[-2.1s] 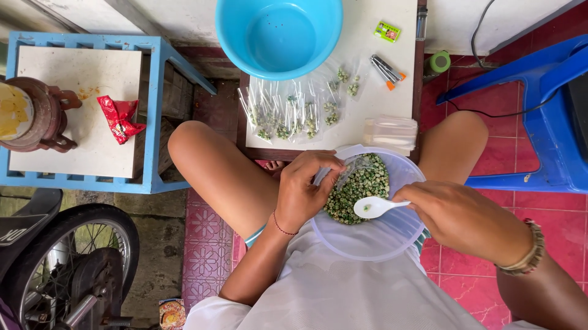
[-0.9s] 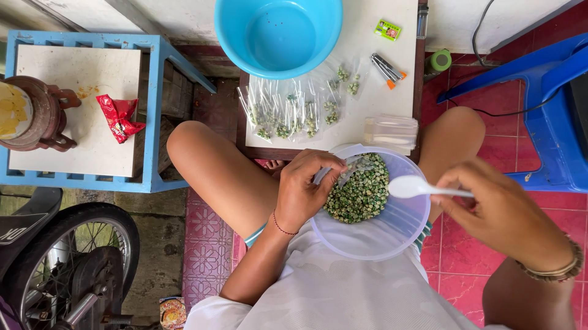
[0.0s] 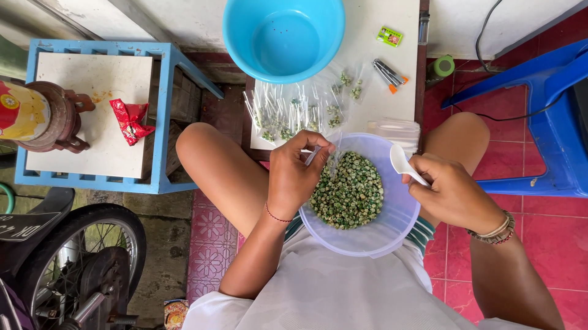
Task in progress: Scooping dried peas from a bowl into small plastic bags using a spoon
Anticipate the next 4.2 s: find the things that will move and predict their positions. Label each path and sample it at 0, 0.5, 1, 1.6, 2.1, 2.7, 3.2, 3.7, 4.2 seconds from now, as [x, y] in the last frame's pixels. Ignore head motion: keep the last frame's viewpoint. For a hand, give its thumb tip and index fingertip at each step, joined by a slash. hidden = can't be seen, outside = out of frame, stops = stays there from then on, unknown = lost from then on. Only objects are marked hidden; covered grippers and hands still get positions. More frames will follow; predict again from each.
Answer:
white plastic spoon: [406, 168] [390, 185] [355, 189] [350, 182] [348, 187] [350, 187] [347, 188] [344, 191] [380, 183]
small clear plastic bag: [333, 154] [328, 161] [337, 166] stops
left hand: [331, 147]/[326, 149] [324, 155]/[324, 155] [328, 166]/[322, 169] [333, 169]/[328, 170] [331, 169]/[326, 171] [329, 168]/[325, 169] [330, 168]/[326, 169] [328, 167]/[324, 168] [331, 168]/[328, 172]
right hand: [414, 182]/[425, 189] [399, 199]/[395, 183] [384, 190]/[375, 196] [369, 179]/[368, 187] [367, 179]/[365, 188] [372, 186]/[370, 196] [366, 183]/[365, 191] [368, 185]/[359, 189] [432, 185]/[398, 178]

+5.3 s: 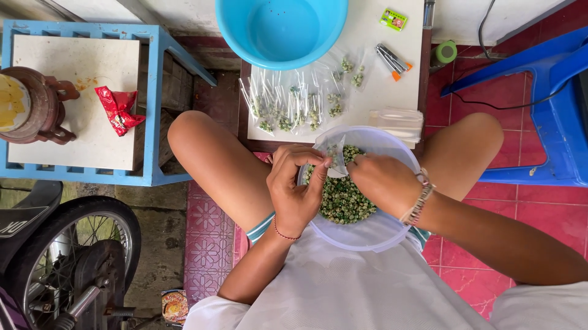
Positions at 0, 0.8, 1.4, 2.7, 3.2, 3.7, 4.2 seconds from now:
right hand: [365, 171]/[362, 178] [351, 163]/[357, 168] [350, 159]/[354, 164] [353, 169]/[358, 174] [359, 167]/[361, 173] [363, 166]/[364, 173] [362, 168]/[358, 172]

